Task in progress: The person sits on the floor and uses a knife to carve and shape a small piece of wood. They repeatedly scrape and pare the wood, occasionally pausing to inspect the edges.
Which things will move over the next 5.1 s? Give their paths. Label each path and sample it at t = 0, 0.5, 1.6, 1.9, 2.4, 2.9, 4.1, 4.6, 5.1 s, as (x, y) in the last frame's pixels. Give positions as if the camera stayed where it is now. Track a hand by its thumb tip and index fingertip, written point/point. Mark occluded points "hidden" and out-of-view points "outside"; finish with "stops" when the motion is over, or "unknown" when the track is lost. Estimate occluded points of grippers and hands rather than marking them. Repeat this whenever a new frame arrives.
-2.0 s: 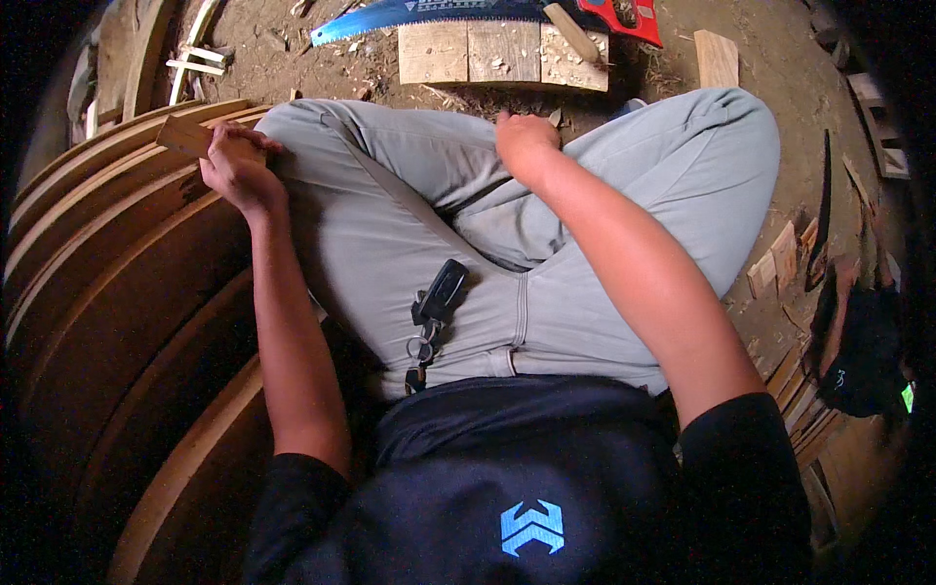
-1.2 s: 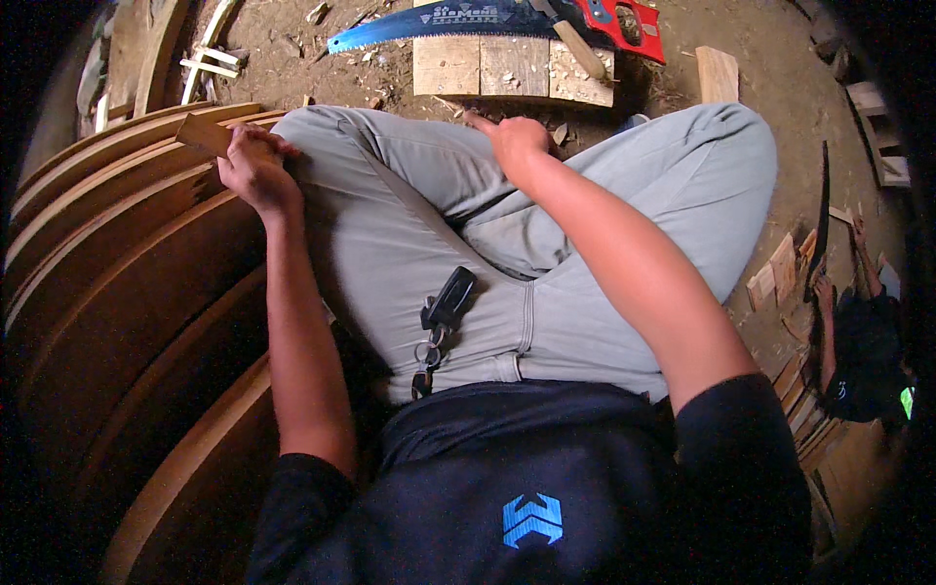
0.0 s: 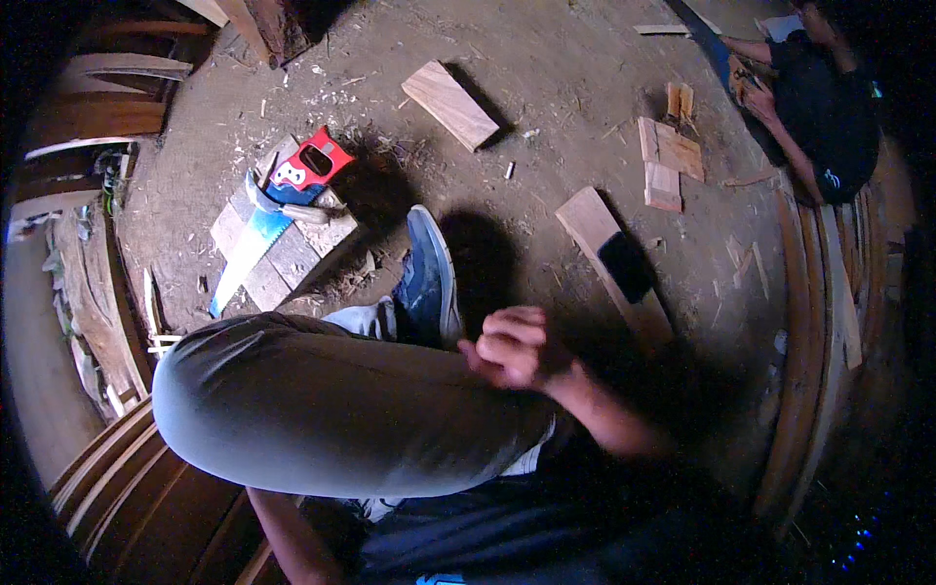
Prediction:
small flat wood piece: hidden hidden hidden hidden (196, 425) (203, 385) (248, 295) (271, 261) (284, 270)
right hand: (467, 343)/(501, 355) (461, 312)/(463, 303) (367, 299)/(365, 303) (408, 238)/(408, 239) (404, 178)/(415, 170) (240, 207)/(238, 203) (493, 158)/(515, 111) (300, 169)/(295, 157) (332, 216)/(324, 193)

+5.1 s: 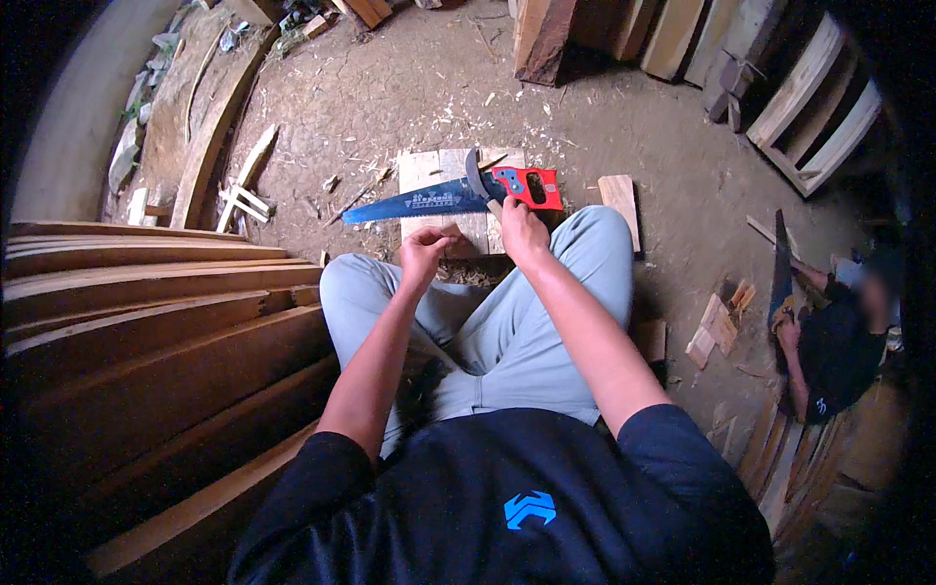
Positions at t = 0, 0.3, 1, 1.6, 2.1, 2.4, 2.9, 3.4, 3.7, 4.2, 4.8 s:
small flat wood piece: (446, 234) (449, 230) (443, 235) (427, 237) (462, 222) (478, 234) (474, 232) (471, 218) (467, 204) (475, 241) (485, 252)
tiny wood chip: (436, 171) (436, 171) (436, 171) (430, 178) (450, 189) (468, 199) (524, 232) (515, 227) (513, 212) (526, 204) (509, 226)
left hand: (452, 238)/(448, 235) (454, 235)/(449, 234) (444, 239)/(443, 231) (433, 240)/(430, 229) (456, 230)/(447, 211) (469, 244)/(454, 233) (483, 256)/(461, 249) (471, 248)/(450, 245) (471, 244)/(455, 237) (482, 269)/(495, 240) (472, 284)/(499, 249)
right hand: (508, 226)/(516, 206) (504, 224)/(516, 211) (459, 177)/(459, 170) (433, 178)/(430, 176) (492, 236)/(489, 222) (518, 252)/(521, 231) (528, 252)/(521, 222) (520, 257)/(524, 218) (512, 233)/(506, 201) (550, 217)/(529, 202) (520, 243)/(515, 219)

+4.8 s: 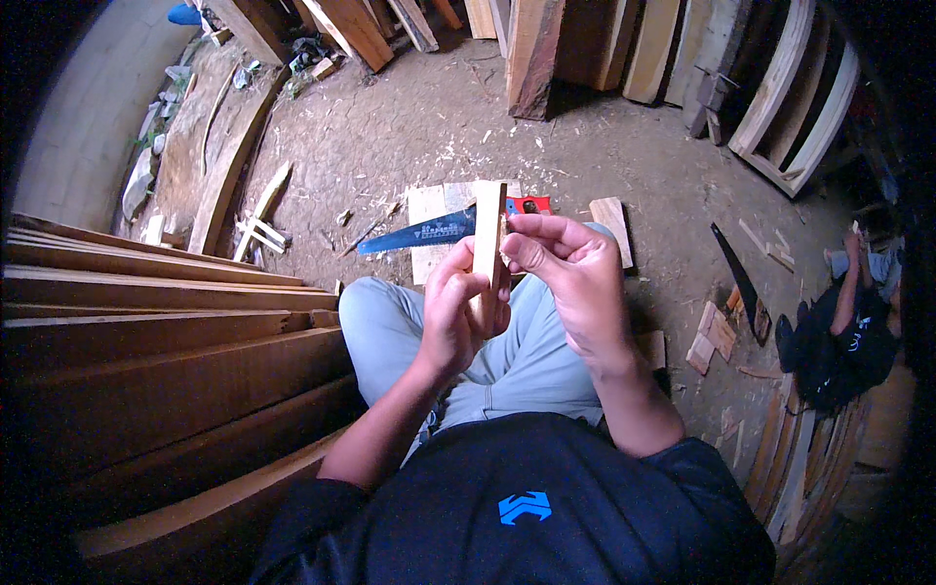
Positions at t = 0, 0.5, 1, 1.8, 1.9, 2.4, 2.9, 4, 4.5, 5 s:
small flat wood piece: (488, 254) (468, 257) (408, 272) (394, 271) (390, 256) (389, 271) (446, 262) (455, 260) (453, 261) (453, 248)
curved knife with wooden handle: (498, 223) (498, 223) (498, 223) (498, 223) (498, 223) (498, 223) (498, 223) (495, 229) (497, 234) (484, 276)
tiny wood chip: (506, 228) (486, 251) (460, 253) (425, 257) (421, 258) (448, 199) stops
left hand: (480, 280)/(500, 252) (473, 282)/(478, 252) (446, 293)/(441, 270) (433, 300)/(419, 258) (417, 284)/(405, 258) (399, 282)/(394, 270) (447, 268)/(445, 256) (463, 261)/(463, 252) (463, 260)/(462, 251) (460, 254)/(454, 245)
right hand: (515, 239)/(510, 224) (497, 259)/(493, 254) (448, 309)/(463, 279) (443, 296)/(448, 269) (438, 276)/(442, 256) (456, 203)/(452, 201) (630, 210)/(636, 213) (505, 242)/(511, 229) (498, 251)/(511, 240) (497, 285)/(501, 277)

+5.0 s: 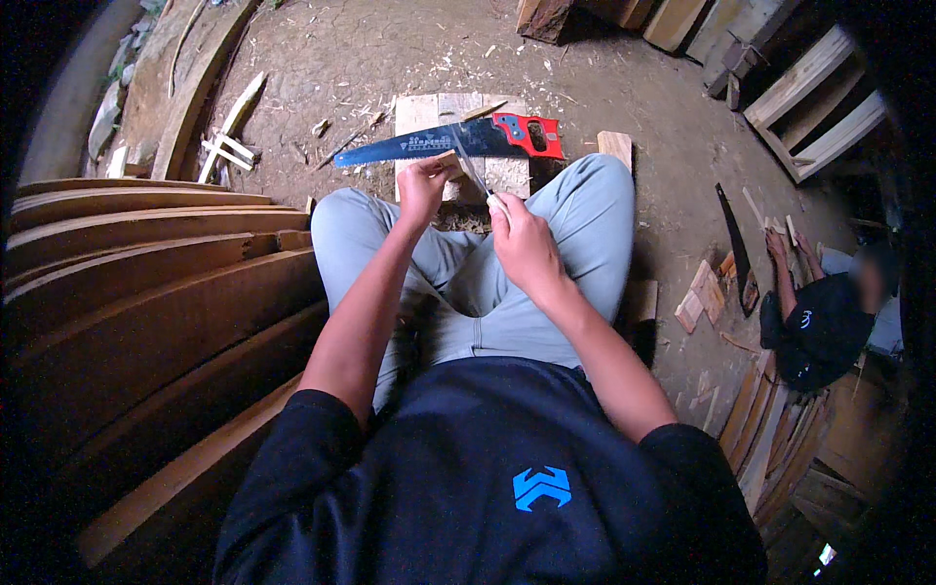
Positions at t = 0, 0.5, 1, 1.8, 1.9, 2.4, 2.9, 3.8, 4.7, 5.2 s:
curved knife with wooden handle: (490, 196) (474, 205) (472, 200) (473, 204) (470, 204) (472, 211) (471, 207) (468, 211) (454, 221) (457, 220)
thick rectangular wood block: (616, 151) (616, 151) (616, 151) (616, 151) (616, 151) (599, 164) (606, 167) (686, 138) (467, 121) (464, 123)
left hand: (452, 171)/(446, 161) (456, 172)/(451, 165) (459, 203)/(473, 216) (469, 207)/(487, 228) (461, 207)/(472, 233) (454, 220)/(463, 244) (454, 216)/(465, 240) (466, 213)/(476, 238) (480, 213)/(489, 233) (482, 213)/(494, 235)
right hand: (497, 209)/(502, 200) (486, 216)/(491, 208) (480, 222)/(492, 213) (509, 227)/(542, 171) (593, 155)/(607, 143) (585, 188)/(613, 185) (599, 192)/(625, 190) (680, 158)/(702, 154) (506, 160)/(513, 104) (505, 156)/(503, 102)

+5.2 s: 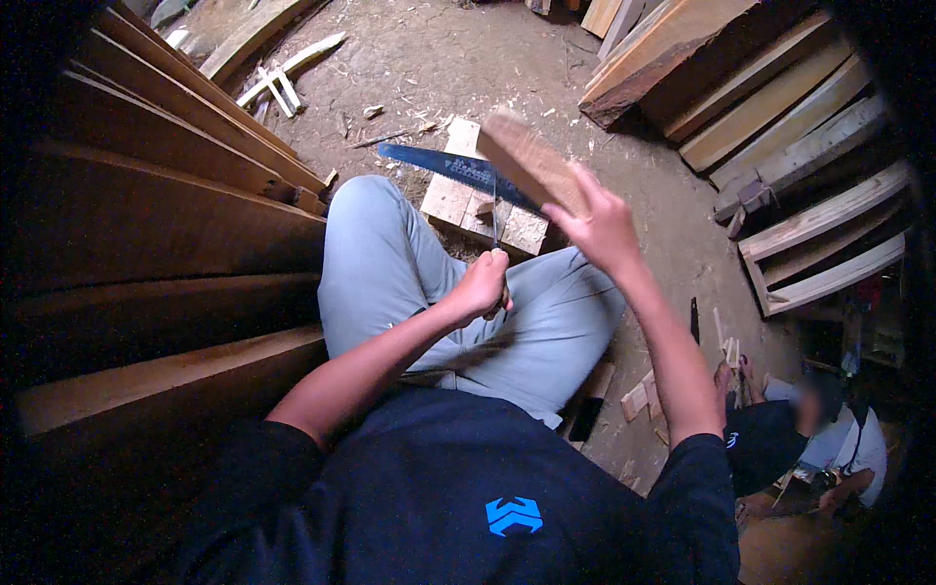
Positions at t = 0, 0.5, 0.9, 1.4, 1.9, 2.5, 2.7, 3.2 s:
curved knife with wooden handle: (496, 247) (492, 250) (496, 255) (489, 249) (458, 220) (460, 218) (459, 219) (463, 225)
thick rectangular wood block: (532, 167) (529, 154) (528, 156) (549, 144) (572, 181) (554, 177) (541, 178) (544, 179)
left hand: (502, 251)/(505, 275) (501, 254)/(502, 277) (502, 261)/(501, 286) (493, 253)/(495, 278) (458, 224)/(453, 242) (460, 221)/(444, 238) (458, 221)/(440, 240) (463, 227)/(448, 241)
right hand: (554, 209)/(572, 164) (547, 199)/(565, 145) (543, 199)/(559, 152) (550, 189)/(581, 150) (560, 219)/(587, 187) (552, 215)/(575, 176) (541, 217)/(560, 179) (539, 217)/(560, 181)

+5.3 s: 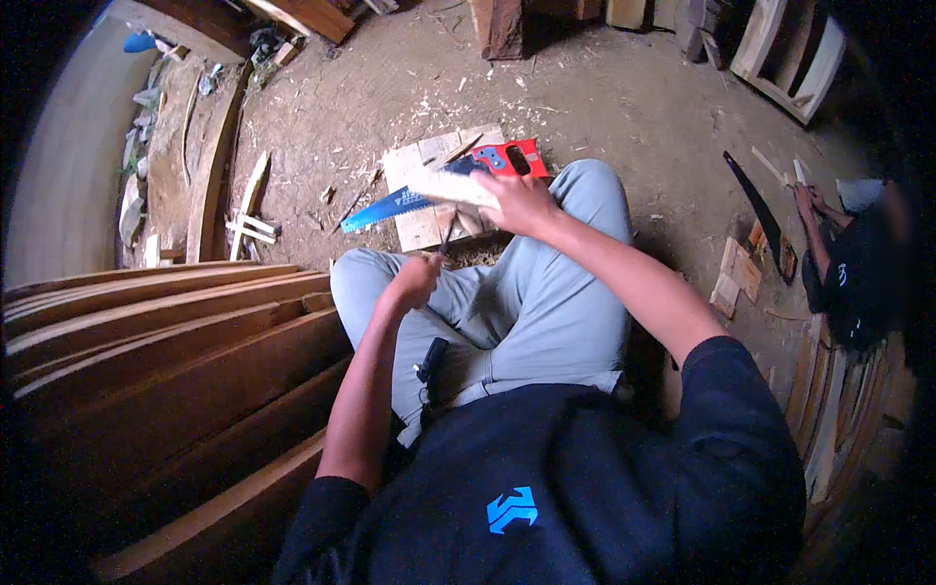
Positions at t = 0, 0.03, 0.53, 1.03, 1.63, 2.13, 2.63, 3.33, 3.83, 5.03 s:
curved knife with wooden handle: (442, 253) (436, 257) (429, 274) (390, 275) (378, 272) (384, 269) (383, 268) (394, 254) (407, 258) (565, 196)
thick rectangular wood block: (456, 187) (457, 195) (478, 158) (646, 113) (611, 175) stops
thin pale wood sliver: (468, 224) (468, 224) (468, 224) (468, 224) (468, 224) (436, 250) (418, 265) (421, 283) hidden hidden
left hand: (439, 256)/(434, 285) (437, 261)/(430, 286) (428, 278)/(429, 299) (412, 278)/(404, 290) (400, 282)/(390, 286) (405, 279)/(397, 285) (407, 276)/(398, 280) (431, 252)/(418, 258) (436, 268)/(423, 264) (416, 250)/(411, 242)
right hand: (484, 208)/(477, 172) (481, 209)/(474, 174) (493, 186)/(507, 149) (646, 125)/(651, 126) (528, 188)/(528, 184) (475, 255)/(478, 259) (462, 259)/(465, 257) (464, 239)/(462, 242) (403, 267)/(422, 253) (558, 211)/(557, 206)

